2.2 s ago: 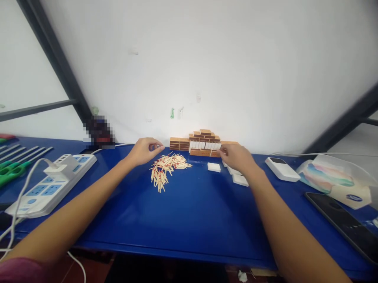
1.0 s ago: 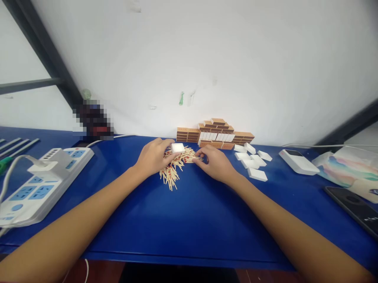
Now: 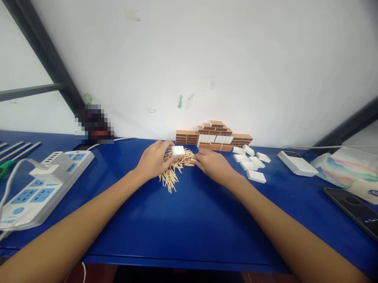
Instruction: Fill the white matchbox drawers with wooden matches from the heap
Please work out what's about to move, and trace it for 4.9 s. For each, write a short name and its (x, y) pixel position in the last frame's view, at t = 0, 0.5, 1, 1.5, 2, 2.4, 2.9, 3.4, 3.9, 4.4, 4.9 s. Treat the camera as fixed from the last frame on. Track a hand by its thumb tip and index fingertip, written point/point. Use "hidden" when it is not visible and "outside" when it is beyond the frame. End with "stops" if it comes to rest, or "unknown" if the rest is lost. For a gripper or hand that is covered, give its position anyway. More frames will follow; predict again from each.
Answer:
white matchbox drawer: (178, 150) (189, 162) (191, 165) (190, 161) (190, 160) (191, 159) (191, 158) (191, 159) (192, 162) stops
left hand: (177, 156)/(174, 147) (187, 167)/(185, 157) (190, 170)/(188, 158) (189, 167)/(186, 157) (189, 166)/(186, 154) (190, 165)/(185, 153) (190, 164)/(185, 153) (190, 165)/(185, 154) (192, 167)/(188, 155) stops
right hand: (193, 161)/(197, 163) (200, 156)/(199, 159) (196, 162)/(196, 165) (200, 159)/(199, 159) (198, 157)/(198, 160) (203, 151)/(204, 154) (199, 156)/(200, 156) (206, 152)/(206, 154) (199, 161)/(197, 161) stops

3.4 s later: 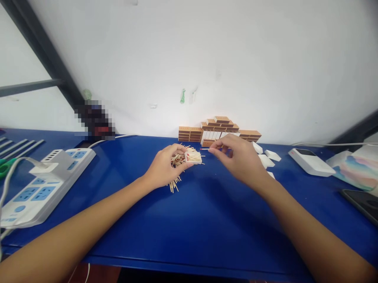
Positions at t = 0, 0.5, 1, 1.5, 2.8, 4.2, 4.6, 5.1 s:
white matchbox drawer: (194, 157) (195, 160) (195, 161) (196, 160) (196, 163) (183, 146) stops
small bunch of wooden matches: (194, 156) (195, 159) (195, 160) (196, 160) (195, 162) (183, 146) stops
left hand: (193, 164)/(187, 152) (194, 166)/(191, 153) (195, 166)/(191, 153) (195, 167)/(191, 154) (195, 168)/(192, 156) (184, 152)/(178, 143) stops
right hand: (210, 150)/(210, 152) (202, 159)/(200, 159) (202, 159)/(202, 162) (203, 157)/(203, 159) (202, 161)/(200, 162) (200, 163)/(202, 165) (198, 161)/(200, 165) (194, 165)/(197, 166)

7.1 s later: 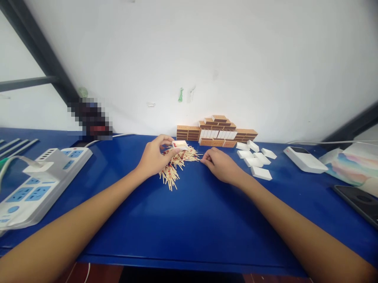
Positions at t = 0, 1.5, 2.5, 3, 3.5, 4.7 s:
white matchbox drawer: (180, 145) (191, 162) (184, 149) (176, 140) (191, 160) (179, 144)
left hand: (180, 152)/(175, 145) (191, 165)/(186, 155) (184, 155)/(179, 146) (175, 145)/(170, 138) (192, 165)/(187, 154) (179, 149)/(173, 142)
right hand: (203, 160)/(205, 164) (201, 156)/(202, 160) (204, 153)/(203, 151) (198, 163)/(200, 167) (199, 158)/(198, 160) (191, 162)/(197, 165)

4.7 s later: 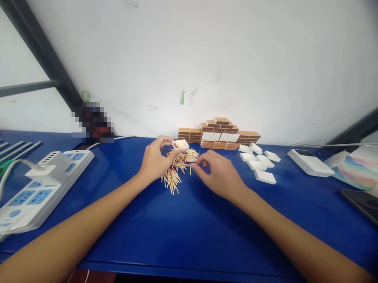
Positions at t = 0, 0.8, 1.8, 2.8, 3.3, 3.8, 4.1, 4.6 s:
white matchbox drawer: (181, 145) (183, 146) (194, 163) (183, 152) (177, 141) (179, 144) (182, 147) (184, 153)
small bunch of wooden matches: hidden (186, 165) (195, 160) hidden hidden hidden hidden hidden
left hand: (180, 150)/(175, 142) (182, 151)/(176, 143) (195, 169)/(191, 158) (183, 156)/(177, 148) (176, 147)/(171, 139) (179, 149)/(173, 141) (182, 152)/(176, 143) (183, 157)/(179, 148)
right hand: (193, 163)/(199, 166) (189, 168)/(192, 167) (199, 159)/(199, 162) (204, 156)/(205, 158) (193, 160)/(193, 161) (194, 162)/(195, 163) (196, 164)/(197, 166) (203, 158)/(204, 161)

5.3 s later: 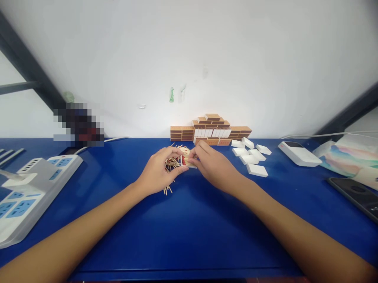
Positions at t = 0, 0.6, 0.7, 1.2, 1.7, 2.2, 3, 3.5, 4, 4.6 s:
white matchbox drawer: (188, 161) (170, 142) (172, 145) (172, 145) (172, 146) (176, 150) (177, 151) (177, 153) (184, 163) (187, 161)
small bunch of wooden matches: hidden hidden hidden hidden (187, 162) (195, 162) (198, 161) (194, 164) (188, 160) (188, 159)
left hand: (187, 169)/(183, 157) (169, 148)/(165, 138) (171, 150)/(168, 140) (172, 149)/(169, 139) (173, 151)/(169, 140) (176, 156)/(172, 144) (176, 157)/(173, 145) (177, 158)/(174, 146) (184, 167)/(182, 155) (186, 167)/(184, 155)
right hand: (190, 160)/(190, 162) (192, 161)/(191, 162) (187, 163)/(185, 163) (187, 159)/(185, 160) (191, 162)/(193, 164) (202, 161)/(203, 164) (202, 159)/(205, 161) (200, 161)/(201, 164) (197, 158)/(198, 161) (195, 162)/(195, 162)

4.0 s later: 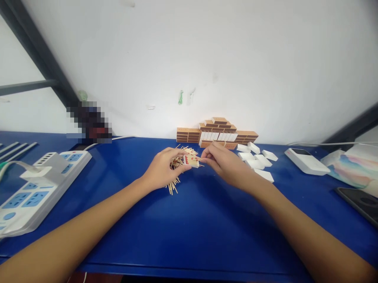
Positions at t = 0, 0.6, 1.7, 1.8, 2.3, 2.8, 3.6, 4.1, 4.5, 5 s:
right hand: (204, 157)/(205, 160) (202, 161)/(202, 161) (201, 160)/(201, 161) (200, 161)/(202, 162) (201, 159)/(203, 160) (197, 159)/(199, 163) (200, 157)/(198, 159) (201, 159)/(199, 159) (200, 160)/(198, 161) (201, 162)/(199, 164)

